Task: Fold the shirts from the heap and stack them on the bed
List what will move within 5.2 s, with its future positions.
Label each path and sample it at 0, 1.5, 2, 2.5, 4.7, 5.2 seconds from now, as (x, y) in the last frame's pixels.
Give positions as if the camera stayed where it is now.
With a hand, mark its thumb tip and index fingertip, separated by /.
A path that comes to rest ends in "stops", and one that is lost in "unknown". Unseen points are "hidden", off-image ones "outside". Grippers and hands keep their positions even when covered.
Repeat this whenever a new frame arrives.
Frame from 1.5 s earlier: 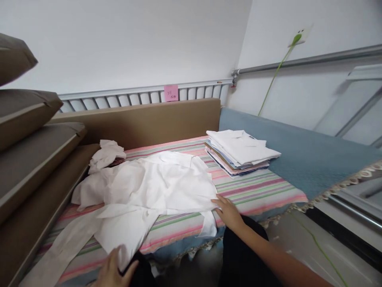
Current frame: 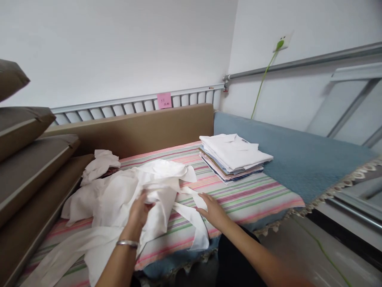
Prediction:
white long-sleeved shirt: (134, 203) (141, 202) (143, 204) (150, 216) (183, 199) (185, 202)
pale pinkish-cream shirt: (84, 193) (84, 193) (84, 193) (84, 193) (92, 194) (88, 194)
left hand: (149, 193)/(150, 192) (122, 252)/(123, 245) (107, 272)/(106, 278) outside (115, 204)/(126, 191) unknown
right hand: (196, 210)/(195, 196) (191, 218)/(186, 212) (211, 206)/(212, 200) (233, 211)/(234, 206) (209, 193)/(208, 190) (205, 196)/(204, 192)

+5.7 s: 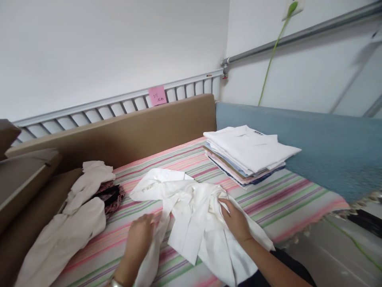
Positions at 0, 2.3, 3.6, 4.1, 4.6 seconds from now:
white long-sleeved shirt: (197, 215) (103, 128) (153, 225) (155, 217) (157, 212)
left hand: (151, 224)/(156, 219) outside outside outside (131, 260)/(125, 269)
right hand: (224, 207)/(219, 200) (179, 43)/(188, 66) (226, 245)/(221, 243) (198, 257)/(206, 265) unknown

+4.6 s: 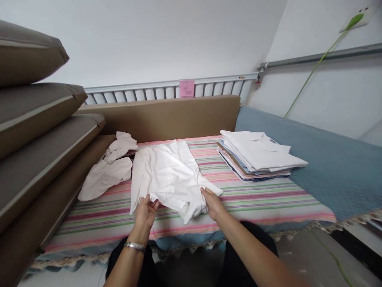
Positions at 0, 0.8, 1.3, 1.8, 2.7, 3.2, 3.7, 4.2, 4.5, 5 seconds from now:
white long-sleeved shirt: (169, 177) (171, 179) (167, 168) (165, 169) (168, 169) (168, 165) (167, 168) (165, 173) (165, 174) (168, 175)
left hand: (150, 195)/(147, 197) (157, 208)/(154, 207) (153, 188)/(149, 183) (167, 202)/(164, 202) (147, 182)/(145, 183) (142, 164)/(142, 165) (142, 175)/(143, 177) (140, 198)/(140, 199) (139, 213)/(138, 215) (136, 218)/(137, 222)

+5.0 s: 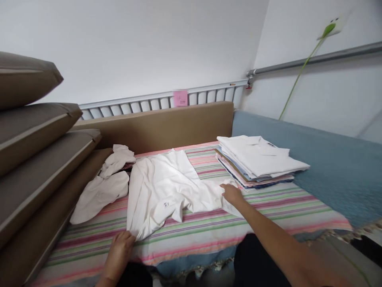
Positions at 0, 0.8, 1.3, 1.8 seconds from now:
white long-sleeved shirt: (167, 187) (167, 190) (160, 194) (164, 190)
left hand: (133, 241)/(135, 245) (135, 200)/(131, 203) (112, 218)/(113, 220) (155, 226)/(146, 213)
right hand: (226, 193)/(220, 186) (200, 206)/(200, 208) (199, 211)/(201, 212) (198, 213)/(198, 202)

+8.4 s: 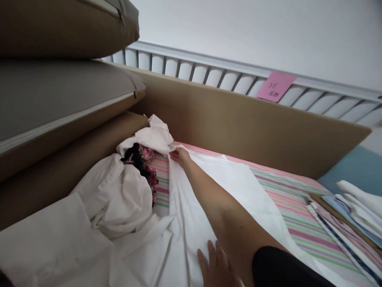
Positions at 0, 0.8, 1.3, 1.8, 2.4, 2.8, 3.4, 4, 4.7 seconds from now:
white long-sleeved shirt: (227, 215) (216, 225) (212, 218) (207, 216) (221, 221) (223, 230) (233, 250) (255, 284) (256, 286)
left hand: outside/(232, 247) (192, 224)/(185, 211) unknown
right hand: (176, 148)/(173, 147) (266, 227)/(262, 212) (238, 208)/(234, 195) (234, 181)/(235, 174) (195, 180)/(192, 170) (202, 195)/(197, 182) outside outside outside/(279, 262)

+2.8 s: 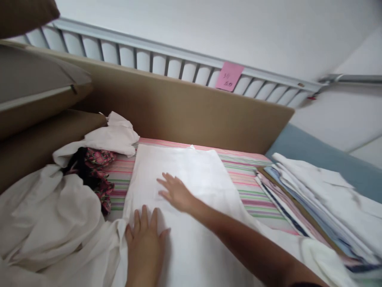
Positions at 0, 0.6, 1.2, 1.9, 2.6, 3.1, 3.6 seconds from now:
white long-sleeved shirt: (182, 219) (189, 235) (203, 261) (204, 262) (191, 239) (184, 220) (187, 220)
left hand: (161, 228)/(155, 209) (168, 279)/(164, 249) outside/(162, 284) outside/(167, 260) (160, 229)/(150, 212) (143, 194)/(139, 182) (164, 192)/(161, 179)
right hand: (162, 191)/(160, 179) (298, 272)/(282, 248) outside/(248, 268) (233, 261)/(225, 234) (225, 227)/(221, 211) (223, 195)/(224, 185) (209, 191)/(212, 177)

